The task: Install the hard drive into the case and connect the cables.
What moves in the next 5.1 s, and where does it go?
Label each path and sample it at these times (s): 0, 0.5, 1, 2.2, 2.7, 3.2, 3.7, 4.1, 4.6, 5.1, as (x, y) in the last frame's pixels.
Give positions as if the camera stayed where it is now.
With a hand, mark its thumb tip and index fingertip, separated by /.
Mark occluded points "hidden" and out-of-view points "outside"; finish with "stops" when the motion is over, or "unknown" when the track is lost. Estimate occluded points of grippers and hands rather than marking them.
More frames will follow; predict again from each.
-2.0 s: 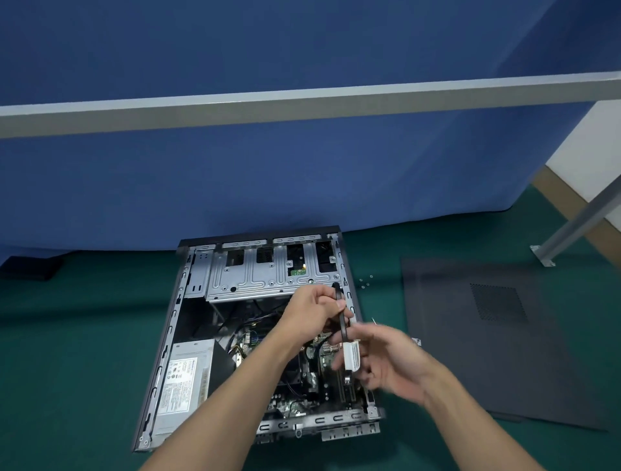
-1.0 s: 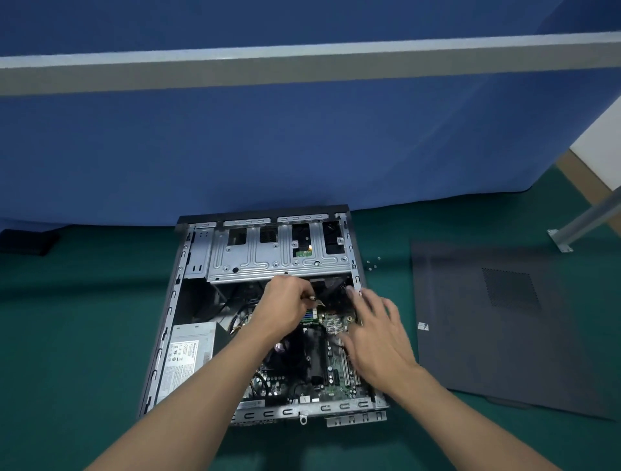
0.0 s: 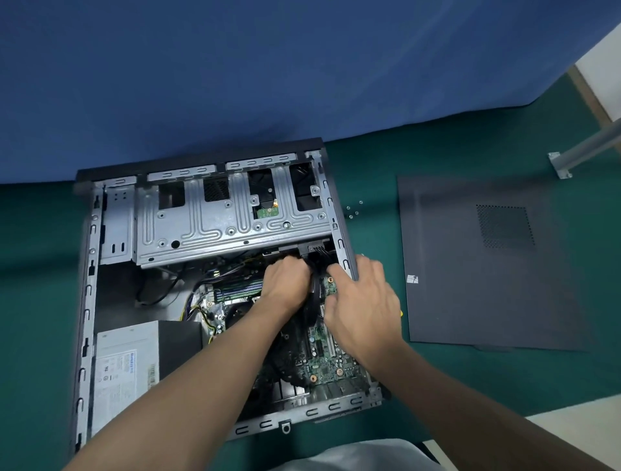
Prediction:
black SATA cable with white label: (317, 285) (314, 284) (309, 288) (312, 286) (312, 286) (310, 282) (304, 283) (305, 279) (311, 284) (311, 286)
right hand: (336, 293)/(334, 274) (338, 301)/(337, 285) (333, 341)/(351, 353) (342, 332)/(340, 304) (337, 308)/(339, 290) (310, 249)/(286, 194) (333, 339)/(325, 280) (348, 344)/(346, 334) (354, 341)/(357, 349) (344, 334)/(347, 339)

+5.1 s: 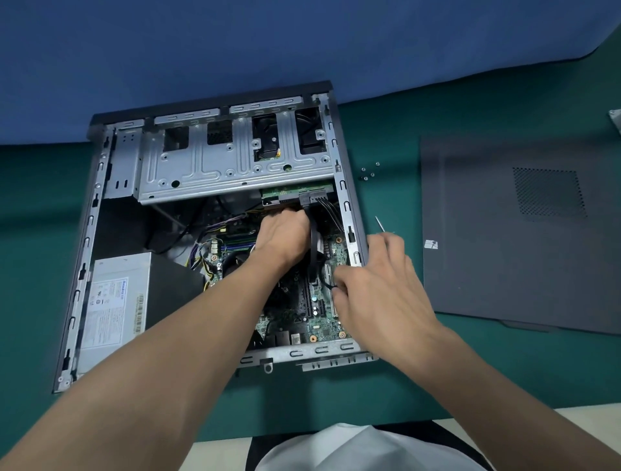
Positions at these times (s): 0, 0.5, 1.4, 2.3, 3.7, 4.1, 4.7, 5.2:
multicolored power cable bundle: (219, 227) (219, 227) (219, 227) (219, 227) (225, 228) (207, 239) (267, 237) (267, 242)
left hand: (303, 229)/(301, 231) (305, 228)/(305, 234) (304, 241)/(308, 236) (227, 265)/(235, 264) (194, 227)/(196, 212) (153, 235)/(156, 228) (145, 234)/(153, 246) (143, 232)/(151, 245)
right hand: (341, 282)/(344, 289) (336, 201)/(330, 164) (312, 183)/(292, 170) (270, 309)/(276, 311) (185, 229)/(192, 229) (169, 221)/(182, 225) (243, 211)/(266, 210) (252, 223)/(266, 224)

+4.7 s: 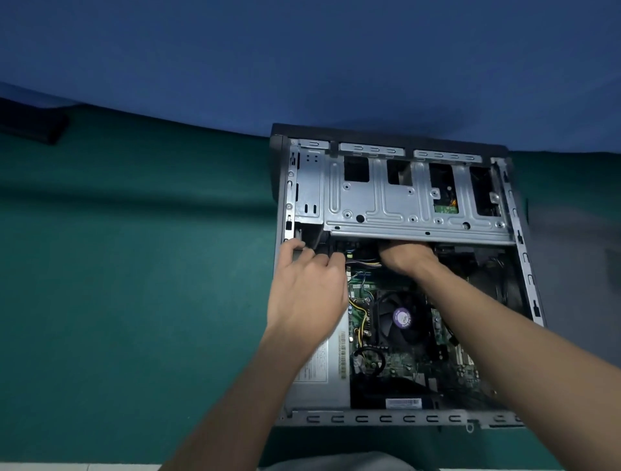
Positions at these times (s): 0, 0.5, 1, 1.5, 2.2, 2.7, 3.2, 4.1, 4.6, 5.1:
multicolored power cable bundle: (364, 262) (366, 268) (355, 272) (354, 270) (377, 262) (367, 265) (386, 268) stops
left hand: (335, 267)/(334, 278) (333, 265)/(332, 276) (336, 262)/(333, 276) (341, 265)/(339, 277) (363, 263)/(367, 256) (345, 275)/(360, 269) (346, 279)/(357, 265) (352, 275)/(352, 276) (353, 276)/(355, 273) (354, 274)/(357, 271)
right hand: (379, 244)/(387, 243) (388, 258)/(392, 259) (386, 256)/(392, 266) (397, 256)/(399, 262) (414, 252)/(408, 265) (371, 250)/(381, 252) (395, 250)/(400, 249) (394, 246)/(397, 241) (392, 249)/(398, 242) (385, 244)/(395, 239)

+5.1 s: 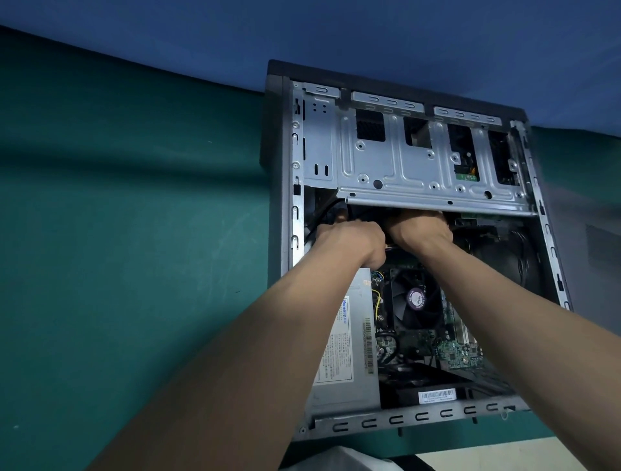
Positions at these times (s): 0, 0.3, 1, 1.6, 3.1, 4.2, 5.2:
hard drive with green circuit board: (467, 174) (467, 174) (467, 174) (467, 174) (467, 174) (467, 174) (485, 170)
left hand: (361, 250)/(364, 246) (357, 249)/(358, 252) (356, 250)/(361, 247) (360, 254)/(362, 258) (358, 255)/(362, 256) (508, 216)/(482, 253) (520, 193)/(499, 205)
right hand: (390, 217)/(398, 212) (397, 221)/(396, 219) (394, 218)/(395, 214) (389, 217)/(398, 214) (396, 214)/(391, 206) (549, 228)/(543, 210) (547, 224)/(537, 217)

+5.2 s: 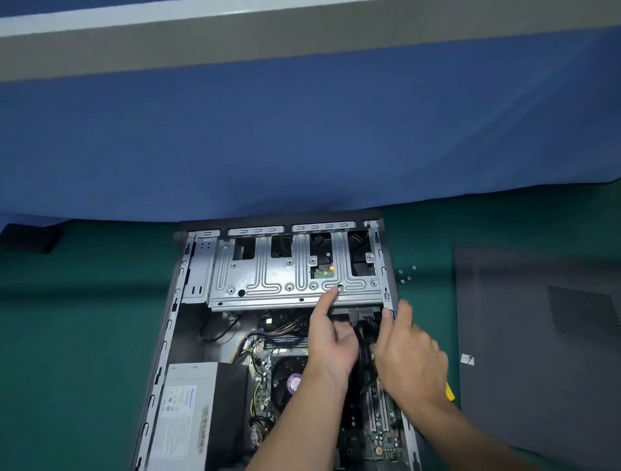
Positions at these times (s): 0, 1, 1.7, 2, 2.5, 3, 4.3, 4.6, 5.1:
yellow-handled screwdriver: (449, 391) (449, 391) (449, 391) (449, 391) (449, 391) (449, 391) (449, 391) (434, 361) (448, 269)
small silver screw: hidden hidden (412, 277) (412, 276) (385, 229) (316, 260) stops
left hand: (352, 287)/(358, 294) (351, 298)/(354, 286) (349, 300)/(337, 296) (349, 301)/(339, 297) (351, 299)/(343, 299) (349, 298)/(350, 290) (346, 298)/(338, 294) (348, 297)/(335, 299) (349, 300)/(339, 299)
right hand: (388, 311)/(399, 302) (387, 308)/(392, 310) (418, 281)/(413, 279) (421, 282)/(417, 279) (384, 228)/(387, 231) (316, 254)/(316, 255) (423, 297)/(416, 301) (432, 362)/(441, 363) (437, 272)/(438, 263)

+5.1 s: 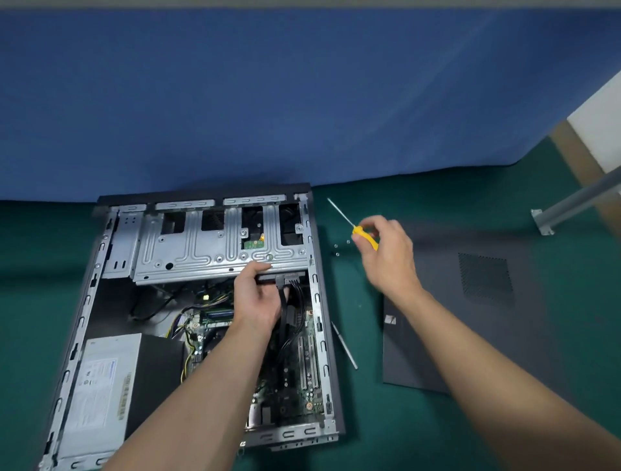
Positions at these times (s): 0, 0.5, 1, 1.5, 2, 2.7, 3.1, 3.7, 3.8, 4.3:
yellow-handled screwdriver: (359, 230) (259, 183) (240, 195) (235, 197) (239, 195) (222, 202) (223, 216) stops
left hand: (277, 267)/(267, 265) (279, 266)/(277, 259) (277, 265)/(273, 258) (277, 265)/(274, 257) (276, 264)/(271, 258) (276, 264)/(276, 251) stops
right hand: (355, 236)/(357, 228) (258, 171)/(267, 174) (237, 185)/(247, 186) (230, 190)/(239, 188) (234, 184)/(243, 186) (207, 176)/(237, 182) (213, 182)/(235, 190) (218, 182)/(228, 184) (205, 175)/(234, 184) (224, 180)/(226, 181)

